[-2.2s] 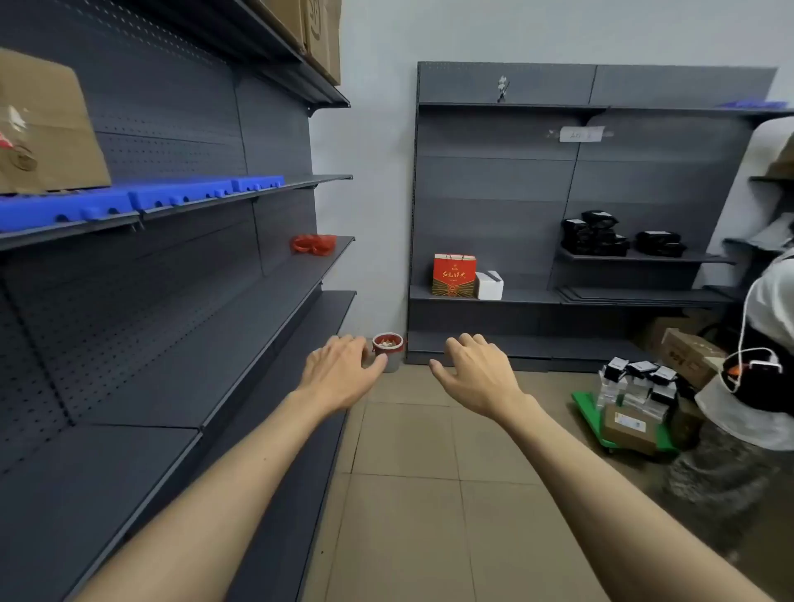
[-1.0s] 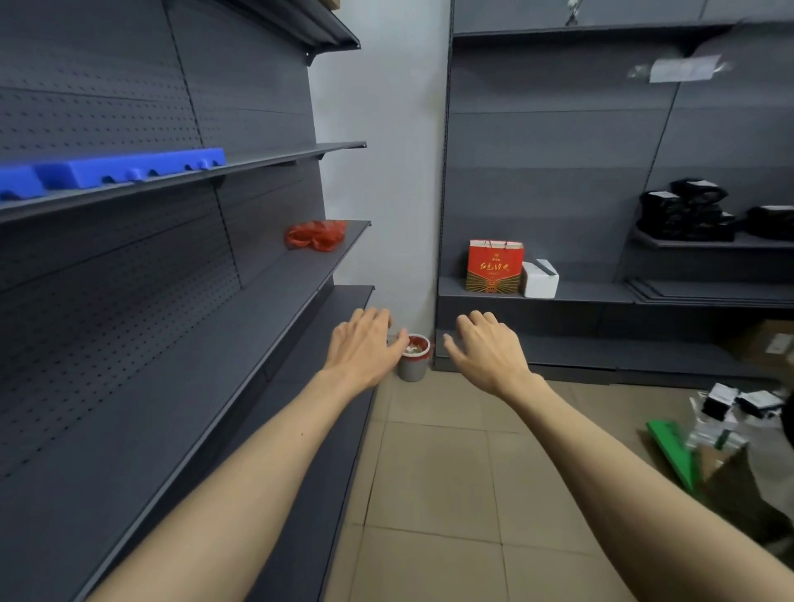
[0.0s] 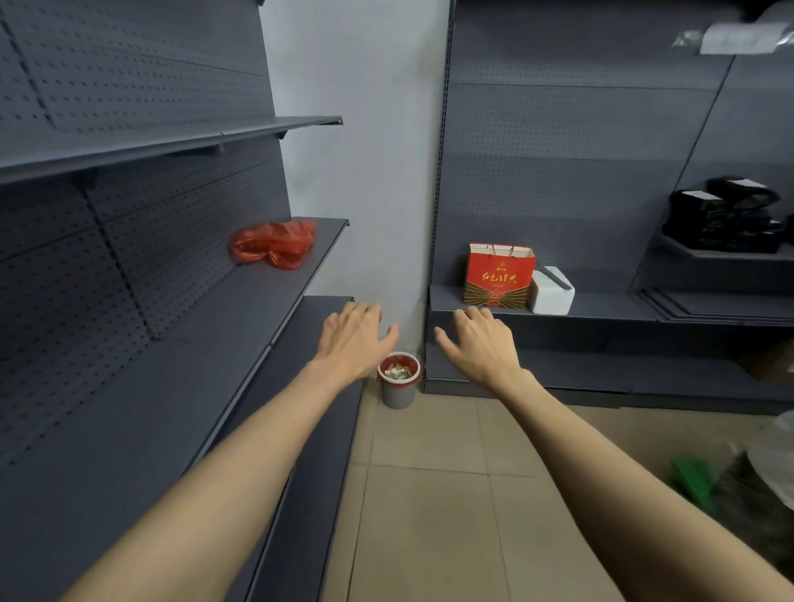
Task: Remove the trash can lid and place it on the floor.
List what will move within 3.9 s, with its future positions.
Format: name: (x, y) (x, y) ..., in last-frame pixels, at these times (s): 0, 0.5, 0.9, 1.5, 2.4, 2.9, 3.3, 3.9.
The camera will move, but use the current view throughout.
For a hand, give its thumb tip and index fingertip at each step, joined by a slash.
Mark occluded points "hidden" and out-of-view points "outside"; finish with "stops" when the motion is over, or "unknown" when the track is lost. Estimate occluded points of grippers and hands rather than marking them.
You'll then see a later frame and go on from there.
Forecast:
white ring-shaped trash can lid: (398, 367) (398, 367) (398, 367) (398, 367) (398, 367) (400, 368) (399, 371) (416, 362)
left hand: (393, 323)/(374, 323) (397, 271)/(383, 274) (390, 243)/(380, 247) (399, 243)/(392, 248) (389, 306)/(385, 308) (385, 360)/(381, 359) (380, 365)/(378, 360) (398, 354)/(397, 353)
right hand: (438, 327)/(459, 329) (424, 277)/(440, 280) (412, 250)/(424, 256) (418, 249)/(428, 253) (411, 305)/(417, 308) (413, 360)/(418, 360) (416, 362)/(418, 362) (436, 357)/(438, 356)

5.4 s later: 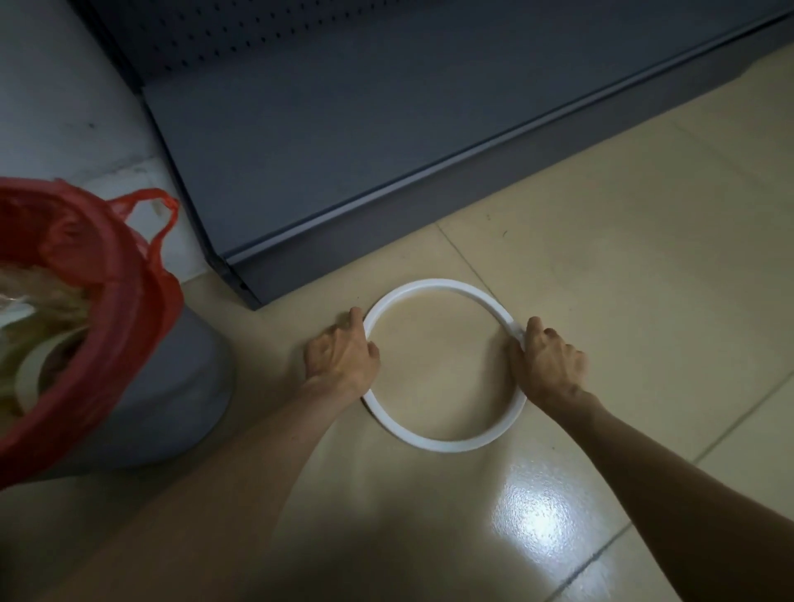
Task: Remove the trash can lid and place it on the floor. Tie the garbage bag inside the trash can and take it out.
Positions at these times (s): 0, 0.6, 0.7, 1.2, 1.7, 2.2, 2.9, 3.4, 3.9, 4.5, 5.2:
white ring-shaped trash can lid: (444, 365) (418, 362) stops
red garbage bag filled with trash: (68, 325) (68, 325) (68, 325) (68, 325) (40, 338) outside outside outside outside outside outside
left hand: (369, 334)/(356, 320) (139, 120)/(116, 132) (11, 118)/outside outside outside outside outside outside outside outside outside
right hand: (520, 337)/(533, 336) (372, 106)/(413, 129) (300, 92)/(350, 114) (37, 170)/(119, 169) (116, 199)/(166, 199) (117, 165)/(157, 197) outside/(11, 148) outside outside outside outside

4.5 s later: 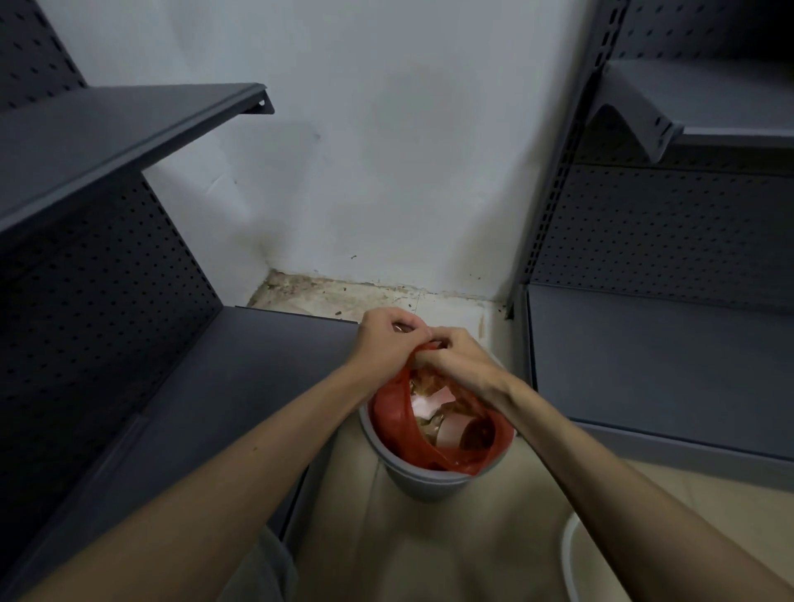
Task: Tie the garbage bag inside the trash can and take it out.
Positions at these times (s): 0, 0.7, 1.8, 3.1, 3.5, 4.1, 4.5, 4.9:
red garbage bag filled with trash: (437, 412) (448, 419) (440, 418) (437, 422) (437, 430) (435, 427) (436, 426) (442, 430)
left hand: (428, 330)/(430, 332) (446, 391)/(449, 374) (423, 387)/(427, 385) (362, 372)/(346, 382) (340, 394)/(327, 402) (426, 336)/(422, 338) (454, 334)/(453, 335) (439, 405)/(440, 390)
right hand: (414, 362)/(400, 352) (438, 345)/(431, 363) (439, 386)/(431, 385) (500, 385)/(501, 403) (509, 391)/(510, 409) (435, 362)/(435, 361) (426, 372)/(433, 385) (445, 362)/(441, 383)

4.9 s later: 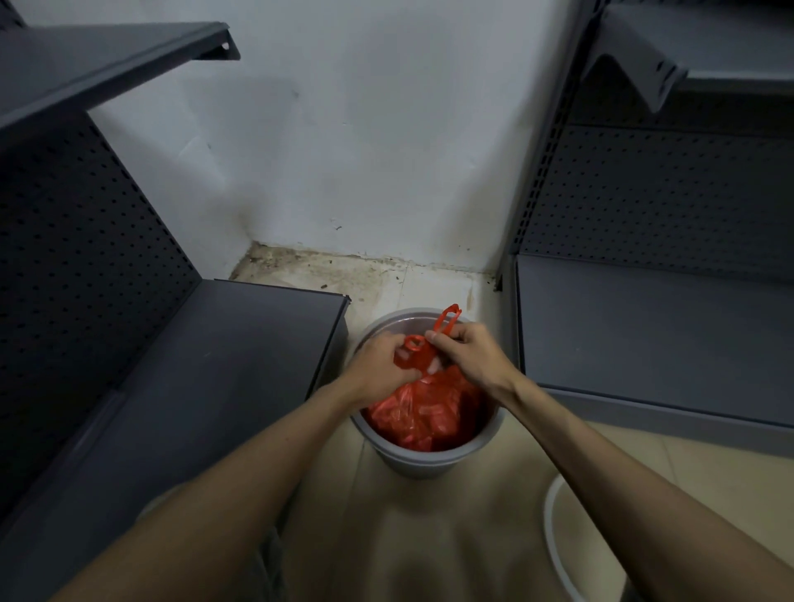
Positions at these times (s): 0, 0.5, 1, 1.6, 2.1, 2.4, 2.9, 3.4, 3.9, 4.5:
red garbage bag filled with trash: (426, 400) (419, 403) (414, 410) (413, 410) (415, 406) (413, 405) (414, 411) (417, 412) (420, 395) outside
left hand: (424, 375)/(424, 360) (408, 356)/(415, 372) (412, 357)/(403, 382) (420, 353)/(405, 366) (376, 356)/(368, 375) (361, 376)/(352, 391) (411, 387)/(401, 353) (409, 393)/(406, 373) (420, 344)/(417, 332) outside
right hand: (430, 331)/(425, 353) (421, 371)/(420, 376) (430, 366)/(418, 359) (424, 366)/(417, 365) (456, 361)/(463, 379) (465, 372)/(473, 385) (414, 388)/(424, 350) (415, 384)/(415, 369) (429, 338)/(425, 329) outside

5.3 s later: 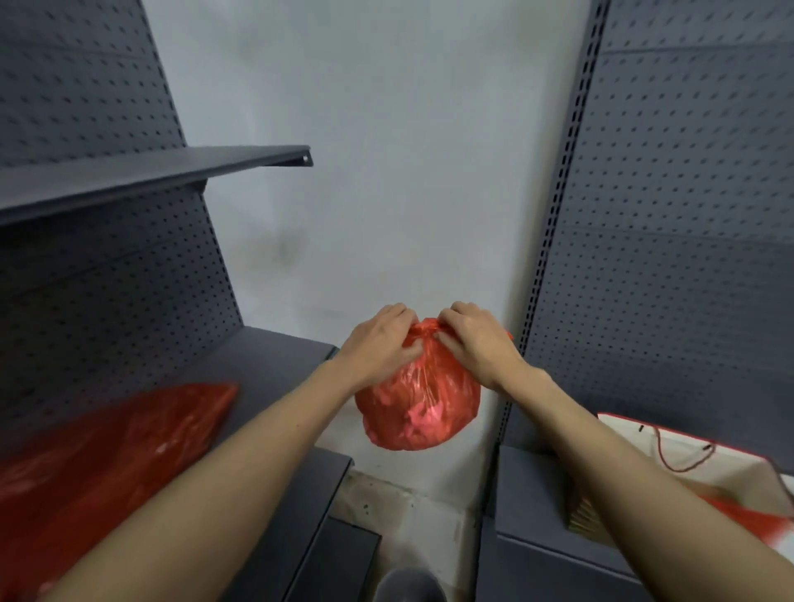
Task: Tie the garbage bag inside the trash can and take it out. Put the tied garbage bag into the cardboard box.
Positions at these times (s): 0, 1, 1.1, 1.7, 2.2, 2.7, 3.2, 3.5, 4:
red garbage bag filled with trash: (419, 387) outside outside hidden hidden hidden hidden hidden hidden
left hand: (423, 337)/(415, 326) outside unknown
right hand: (436, 329)/(441, 324) outside unknown

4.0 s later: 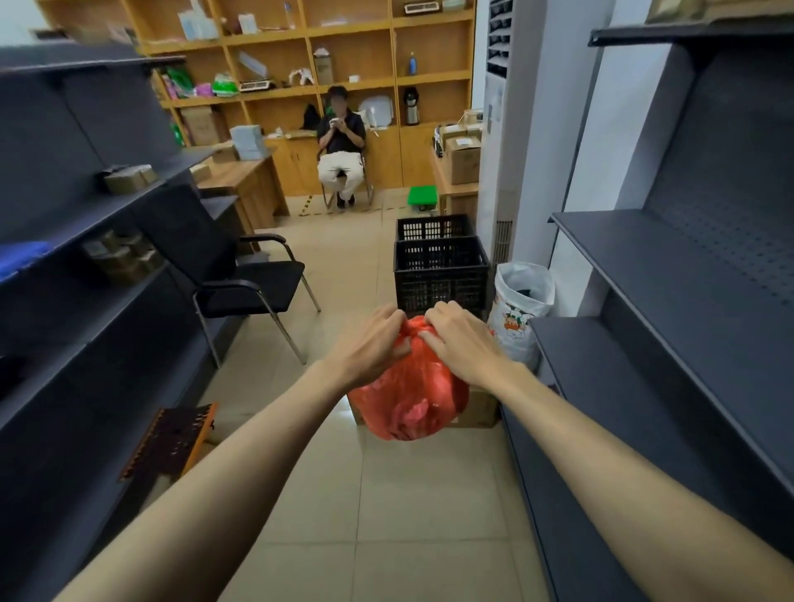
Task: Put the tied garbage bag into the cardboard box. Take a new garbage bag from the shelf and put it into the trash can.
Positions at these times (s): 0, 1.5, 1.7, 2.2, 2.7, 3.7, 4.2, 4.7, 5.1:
red garbage bag filled with trash: (409, 382) (413, 288) (415, 308) (415, 334) (415, 334) hidden hidden hidden hidden
left hand: (410, 334)/(398, 331) (411, 291)/(408, 289) (414, 310)/(412, 309) (414, 329)/(412, 328) (419, 235)/(415, 239) (539, 106)/(535, 114) (625, 166)/(638, 177) outside unknown
right hand: (420, 328)/(428, 327) (418, 290)/(421, 290) (420, 313)/(423, 312) (420, 329)/(423, 331) (430, 242)/(433, 246) (553, 116)/(567, 130) (636, 192)/(641, 223) outside unknown

